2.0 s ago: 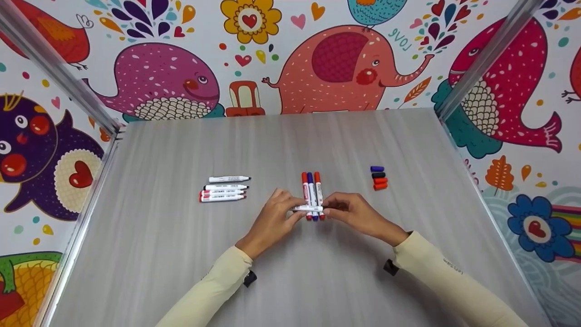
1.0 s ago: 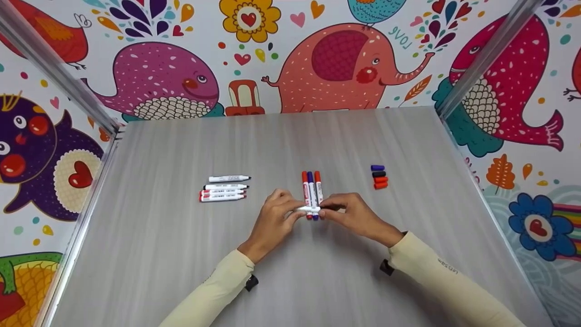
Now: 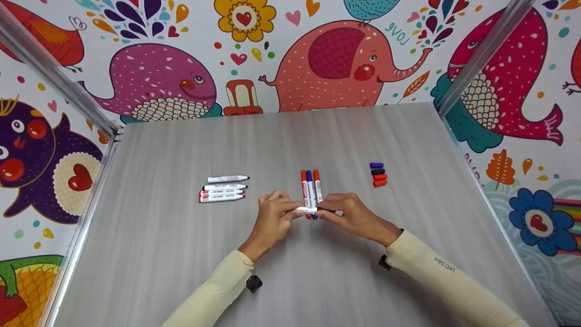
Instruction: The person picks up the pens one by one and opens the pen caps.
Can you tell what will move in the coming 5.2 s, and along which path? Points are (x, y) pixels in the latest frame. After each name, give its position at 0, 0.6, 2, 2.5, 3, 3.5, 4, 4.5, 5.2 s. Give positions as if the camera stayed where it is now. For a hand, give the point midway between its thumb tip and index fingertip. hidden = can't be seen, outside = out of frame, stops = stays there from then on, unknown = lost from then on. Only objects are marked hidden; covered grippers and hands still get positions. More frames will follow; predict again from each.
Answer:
white marker with black tip: (302, 210) (301, 210) (283, 208) (269, 209) (250, 211) (233, 212) (226, 212) (224, 210) (223, 206)
black marker cap: (323, 209) (321, 209) (337, 205) (352, 203) (368, 200) (379, 196) (382, 193) (383, 192) (381, 189)
left hand: (306, 213) (304, 214) (284, 213) (268, 215) (249, 217) (232, 218) (224, 217) (222, 215) (222, 211)
right hand: (314, 217) (314, 219) (335, 213) (351, 210) (367, 207) (378, 202) (382, 200) (383, 198) (381, 194)

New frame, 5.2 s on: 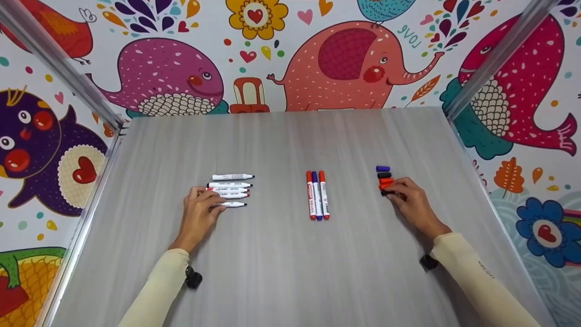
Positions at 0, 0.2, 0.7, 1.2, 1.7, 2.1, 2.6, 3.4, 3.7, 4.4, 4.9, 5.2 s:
left hand: (225, 209) (225, 208) (224, 207) (224, 206) (227, 204) (242, 209) (261, 213) (286, 212) (293, 214) (309, 216) (312, 212) (311, 211)
right hand: (386, 198) (387, 197) (387, 197) (388, 197) (383, 196) (374, 199) (359, 199) (337, 194) (330, 192) (316, 188) (308, 184) (304, 184)

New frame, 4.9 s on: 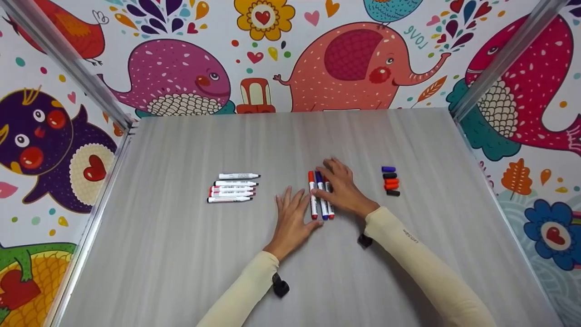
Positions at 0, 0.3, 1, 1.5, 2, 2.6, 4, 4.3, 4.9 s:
white marker with red tip: (313, 199) (311, 199) (308, 196) (309, 196) (305, 195) (300, 199) (304, 209) (306, 209) (312, 208)
red marker cap: (310, 176) (309, 176) (309, 175) (316, 172) (323, 180) (325, 194) (330, 207) (331, 207) (336, 207)
left hand: (317, 212) (316, 210) (312, 209) (309, 208) (298, 206) (300, 205) (305, 213) (307, 215) (312, 213)
right hand: (313, 184) (310, 184) (307, 183) (314, 178) (324, 182) (326, 197) (321, 215) stops

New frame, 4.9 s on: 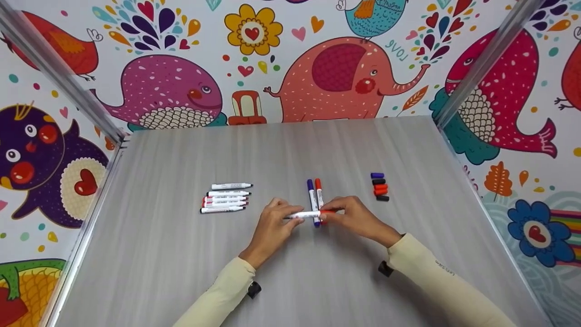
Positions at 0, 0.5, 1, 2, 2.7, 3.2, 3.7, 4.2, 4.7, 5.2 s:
white marker with red tip: (304, 214) (305, 212) (303, 212) (284, 215) (270, 219) (259, 223) (247, 224) (236, 226) (226, 224) (223, 223)
red marker cap: (328, 213) (324, 210) (322, 210) (341, 199) (352, 203) (359, 209) (369, 208) (376, 208) (381, 206) (386, 204)
left hand: (304, 219) (303, 218) (303, 219) (282, 220) (267, 225) (257, 228) (243, 229) (232, 230) (223, 229) (220, 227)
right hand: (317, 220) (314, 217) (315, 217) (334, 206) (349, 211) (356, 217) (367, 216) (375, 214) (380, 211) (385, 210)

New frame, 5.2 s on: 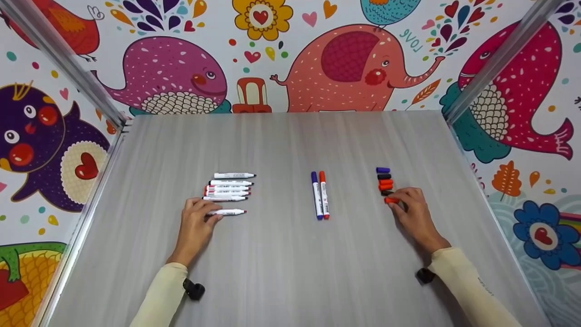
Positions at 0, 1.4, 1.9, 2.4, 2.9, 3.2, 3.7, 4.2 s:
left hand: (222, 217) (222, 213) (223, 210) (223, 210) (223, 210) (226, 211) (247, 212) (267, 212)
right hand: (389, 206) (389, 203) (389, 203) (389, 202) (391, 201) (386, 198) (373, 198) (344, 194)

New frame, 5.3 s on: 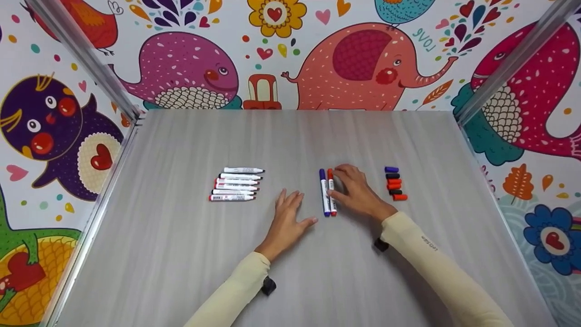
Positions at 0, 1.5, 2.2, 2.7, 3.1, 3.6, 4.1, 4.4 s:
white marker with blue cap: (325, 193) (325, 193) (324, 193) (324, 192) (320, 190) (318, 186) (308, 189) (310, 190)
left hand: (310, 211) (322, 212) (324, 209) (324, 207) (320, 208) (311, 201) (303, 197) (305, 197)
right hand: (329, 187) (318, 182) (317, 182) (317, 182) (321, 177) (328, 170) (332, 183) (332, 191)

